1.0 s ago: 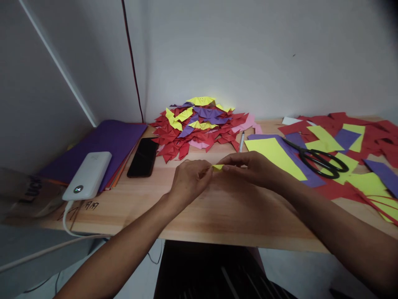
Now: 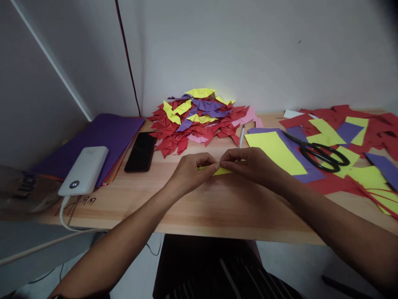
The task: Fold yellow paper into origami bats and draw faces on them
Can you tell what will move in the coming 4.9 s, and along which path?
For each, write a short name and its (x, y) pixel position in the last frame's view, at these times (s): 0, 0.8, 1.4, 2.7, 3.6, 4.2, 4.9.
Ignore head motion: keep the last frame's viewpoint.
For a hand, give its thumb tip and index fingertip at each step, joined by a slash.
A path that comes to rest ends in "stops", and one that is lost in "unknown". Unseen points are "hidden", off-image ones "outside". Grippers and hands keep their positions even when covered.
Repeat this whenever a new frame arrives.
folded yellow paper: (221, 170) (215, 165) stops
left hand: (216, 167)/(217, 170) (213, 168)/(212, 171) (208, 166)/(208, 170) (210, 166)/(205, 169) (207, 166)/(204, 169) (204, 165)/(202, 170) (209, 165)/(204, 169)

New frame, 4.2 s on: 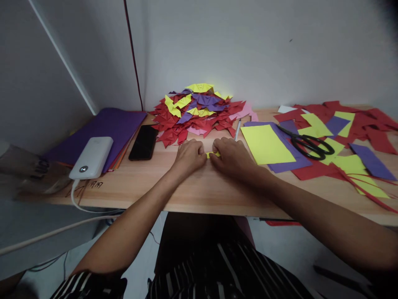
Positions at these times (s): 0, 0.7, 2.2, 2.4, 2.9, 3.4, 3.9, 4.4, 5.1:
left hand: (202, 154)/(200, 158) (207, 154)/(202, 157) (206, 156)/(201, 158) (205, 153)/(200, 157) (209, 151)/(206, 153) (211, 155)/(210, 156) (214, 148)/(209, 151) (216, 152)/(211, 156) (219, 154)/(213, 157)
right hand: (213, 154)/(217, 153) (215, 155)/(217, 154) (219, 153)/(217, 153) (217, 154)/(216, 153) (217, 151)/(219, 153) (217, 146)/(216, 148) (210, 149)/(215, 152) (215, 143)/(221, 153) (214, 141)/(225, 155)

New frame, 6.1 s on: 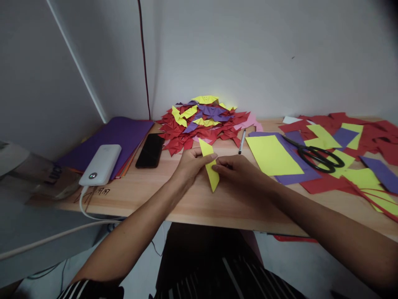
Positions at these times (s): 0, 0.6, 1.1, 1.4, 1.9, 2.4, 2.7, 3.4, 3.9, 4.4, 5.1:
folded yellow paper: (210, 164) (213, 157) (206, 153) (209, 155) (213, 152) (215, 154) (216, 153) (216, 152) (218, 155) (220, 170) (221, 162)
left hand: (219, 156)/(215, 155) (216, 155)/(213, 160) (209, 152)/(205, 157) (210, 155)/(209, 156) (219, 161)/(220, 159) (218, 165)/(223, 161) (217, 166)/(224, 163) (222, 165)/(223, 163) (213, 165)/(213, 156) (215, 171)/(219, 155) (222, 164)/(218, 162)
right hand: (214, 168)/(227, 173) (219, 163)/(230, 170) (223, 159)/(224, 164) (220, 167)/(214, 163) (220, 160)/(220, 164) (218, 161)/(224, 163) (219, 161)/(224, 164) (218, 161)/(222, 164) (218, 161)/(223, 160) (222, 159)/(219, 162) (228, 153)/(231, 160)

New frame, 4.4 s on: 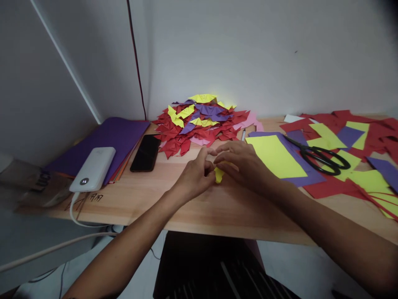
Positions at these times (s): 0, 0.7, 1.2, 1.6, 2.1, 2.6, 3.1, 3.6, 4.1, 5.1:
folded yellow paper: (218, 174) (220, 165) (220, 165) (221, 168) stops
left hand: (213, 175)/(218, 158) (220, 168)/(217, 166) (219, 166)/(216, 165) (220, 171)/(213, 165) (218, 170)/(212, 165) (219, 172)/(214, 169) (216, 171)/(211, 170) (213, 173)/(207, 168) (212, 170)/(209, 166) (217, 169)/(214, 164)
right hand: (220, 163)/(218, 166) (227, 156)/(230, 164) (227, 156)/(231, 164) (226, 158)/(231, 165) (227, 158)/(230, 167) (226, 160)/(229, 168) (224, 161)/(228, 169) (225, 160)/(226, 173) (222, 170)/(217, 169) (222, 166)/(224, 172)

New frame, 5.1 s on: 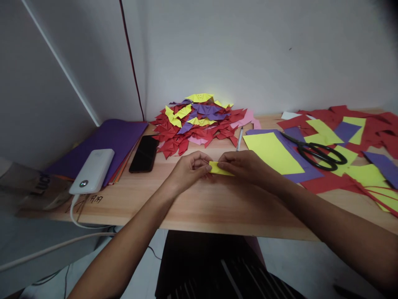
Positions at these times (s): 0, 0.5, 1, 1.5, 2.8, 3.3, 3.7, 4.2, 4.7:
folded yellow paper: (218, 169) (219, 170) (219, 170) (220, 166) (220, 173) (216, 176) (219, 180) (217, 187) (222, 182)
left hand: (214, 167)/(212, 163) (213, 172)/(211, 165) (213, 171)/(209, 163) (216, 172)/(213, 154) (212, 159)/(213, 161) (210, 161)/(210, 163) (215, 166)/(215, 168) (212, 170)/(210, 177) (215, 167)/(214, 170)
right hand: (220, 165)/(222, 171) (219, 166)/(222, 173) (218, 166)/(225, 174) (220, 162)/(228, 170) (217, 166)/(231, 172) (214, 169)/(228, 176) (218, 162)/(223, 168) (216, 167)/(219, 172) (220, 163)/(223, 170)

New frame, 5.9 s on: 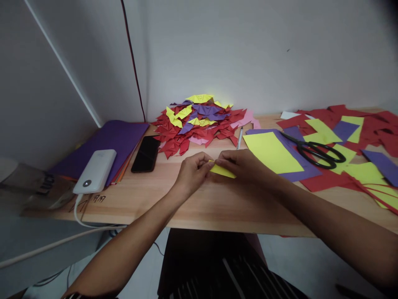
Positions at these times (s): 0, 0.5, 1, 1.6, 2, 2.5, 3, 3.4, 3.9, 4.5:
folded yellow paper: (222, 170) (227, 171) (222, 158) (214, 162) (216, 166) (217, 168) (215, 169) (213, 169) (213, 171) (218, 173)
left hand: (215, 163)/(214, 167) (217, 173)/(219, 174) (210, 185)/(211, 173) (206, 185)/(209, 170) (205, 186)/(210, 176) (212, 174)/(210, 169) (205, 170)/(208, 161) (199, 171)/(205, 154) (200, 170)/(206, 167) (209, 182)/(214, 175)
right hand: (217, 161)/(228, 170) (219, 163)/(232, 166) (208, 180)/(200, 169) (210, 189)/(214, 164) (226, 162)/(223, 156) (224, 167)/(226, 164) (226, 167)/(231, 168) (227, 168)/(232, 172) (227, 167)/(228, 168) (228, 165)/(226, 166)

